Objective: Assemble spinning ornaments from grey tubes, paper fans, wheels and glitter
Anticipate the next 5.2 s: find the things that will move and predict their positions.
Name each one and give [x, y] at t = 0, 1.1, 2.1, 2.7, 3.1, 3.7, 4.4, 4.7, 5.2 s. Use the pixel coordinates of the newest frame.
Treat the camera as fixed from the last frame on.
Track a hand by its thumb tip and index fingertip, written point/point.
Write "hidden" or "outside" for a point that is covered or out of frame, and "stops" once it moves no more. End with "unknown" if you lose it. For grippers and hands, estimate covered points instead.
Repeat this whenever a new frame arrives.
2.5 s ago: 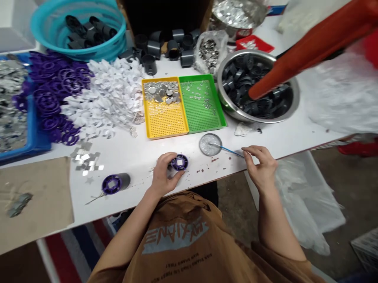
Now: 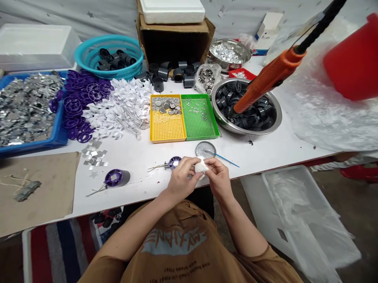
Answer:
crumpled white tissue: [201, 166] [201, 162] [182, 158] [180, 158] [182, 159] [184, 159] [193, 161] [225, 159] [241, 148]
left hand: [203, 172]/[201, 163] [195, 166]/[199, 164] [183, 172]/[175, 155] [181, 170]/[176, 156] [183, 171]/[177, 157] [184, 172]/[178, 158] [184, 172]/[176, 158] [186, 172]/[175, 158] [182, 177]/[171, 161]
right hand: [203, 166]/[204, 163] [201, 167]/[202, 164] [181, 155]/[177, 155] [181, 156]/[177, 158] [183, 156]/[180, 159] [184, 158]/[182, 160] [190, 160]/[191, 161] [222, 153]/[223, 151] [230, 166]/[230, 162]

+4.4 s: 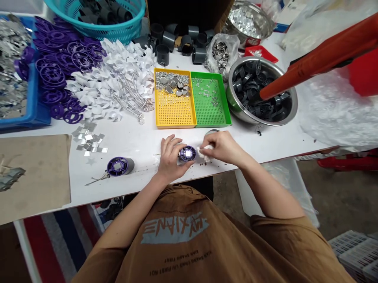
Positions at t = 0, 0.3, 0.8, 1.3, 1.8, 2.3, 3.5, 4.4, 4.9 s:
thin blue paintbrush: [235, 149] [235, 149] [233, 149] [238, 153] [252, 149] [249, 147] [242, 145] [227, 151] [223, 152]
crumpled white tissue: [204, 151] [238, 150] [250, 138] stops
left hand: [196, 162]/[188, 147] [198, 163]/[186, 147] [194, 168]/[184, 150] [225, 190]/[226, 175] [228, 176]/[225, 162] [228, 175]/[226, 161] [229, 175]/[226, 163] [195, 164]/[185, 146] [193, 161]/[186, 146]
right hand: [203, 150]/[204, 151] [239, 144]/[239, 142] [240, 157]/[240, 153] [248, 159]/[247, 158] [254, 153]/[254, 148] [257, 145]/[254, 146] [254, 143]/[248, 146] [237, 148]/[232, 149] [228, 150]/[225, 149]

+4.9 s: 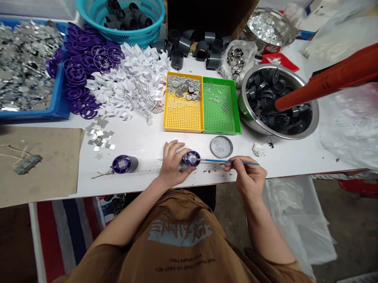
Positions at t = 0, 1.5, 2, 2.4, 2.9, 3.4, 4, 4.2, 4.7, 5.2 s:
thin blue paintbrush: [228, 162] [246, 153] [246, 153] [248, 158] [227, 161] [226, 161] [227, 163] [228, 164] [228, 167] [229, 168]
right hand: [234, 160]/[231, 159] [260, 153]/[255, 155] [262, 151]/[253, 155] [261, 158]/[253, 157] [235, 161]/[230, 159] [235, 159]/[229, 158] [235, 161]/[230, 160] [236, 164]/[232, 162] [235, 167]/[230, 165] [237, 168]/[232, 166]

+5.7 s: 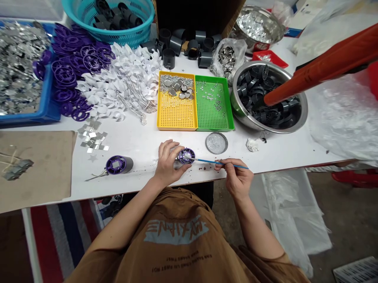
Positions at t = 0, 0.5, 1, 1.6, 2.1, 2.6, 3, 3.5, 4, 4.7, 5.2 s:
grey tube with purple wheel and string: [186, 156] [186, 156] [186, 156] [186, 157] [186, 156] [186, 156] [186, 156] [186, 156] [186, 156] [164, 142] [164, 142]
thin blue paintbrush: [220, 164] [220, 162] [222, 160] [221, 157] [217, 156] [218, 157] [220, 168] [222, 169] [234, 158] [258, 159] [247, 154]
right hand: [227, 164]/[224, 162] [228, 161]/[224, 160] [232, 158]/[228, 158] [231, 155]/[227, 156] [229, 152]/[225, 155] [229, 155]/[225, 156] [229, 171]/[225, 169] [231, 171]/[226, 169] [250, 160]/[243, 160] [270, 162]/[262, 160] [253, 155]/[246, 154]

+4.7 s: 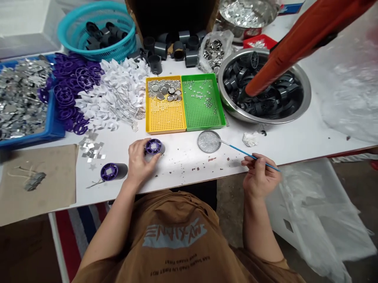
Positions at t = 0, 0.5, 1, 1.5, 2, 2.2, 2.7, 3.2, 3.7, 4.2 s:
grey tube with purple wheel and string: [112, 171] [112, 171] [112, 171] [112, 171] [112, 172] [113, 172] [172, 168] [177, 162] [168, 166] [162, 168]
thin blue paintbrush: [248, 155] [237, 151] [242, 152] [238, 145] [235, 150] [237, 149] [237, 148] [217, 158] [236, 150] [229, 146]
left hand: [161, 154]/[151, 140] [222, 184]/[219, 168] [225, 178]/[222, 165] [164, 168]/[169, 154] [120, 176]/[112, 159] [121, 175]/[110, 160] [174, 178]/[172, 160] [183, 171]/[177, 152] [172, 173]/[167, 158] [165, 175]/[159, 159]
right hand: [261, 157]/[255, 156] [245, 151]/[239, 150] [253, 151]/[247, 151] [256, 144]/[246, 148] [247, 151]/[244, 150] [250, 149]/[245, 150] [254, 149]/[246, 151] [235, 158]/[229, 156] [249, 151]/[244, 150] [188, 120]/[184, 115]

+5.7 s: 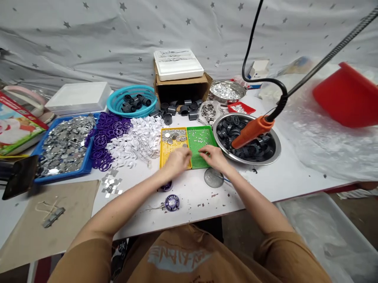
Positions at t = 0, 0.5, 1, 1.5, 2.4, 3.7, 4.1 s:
small round mirror disc: hidden [182, 160] [182, 160] [165, 180] stops
small round mirror disc: hidden [174, 165] [174, 165] [174, 165] [174, 165] [177, 158] [174, 191]
left hand: [188, 158]/[191, 159] [244, 254]/[244, 251] [153, 188]/[152, 181] [156, 188]/[159, 180] [157, 193]/[169, 184] [164, 190]/[167, 182] [164, 190]/[168, 183]
right hand: [200, 153]/[197, 152] [183, 161]/[183, 161] [182, 161]/[182, 160] [166, 182]/[165, 181] [181, 164]/[179, 166] [174, 162]/[176, 158] [173, 193]/[170, 189]

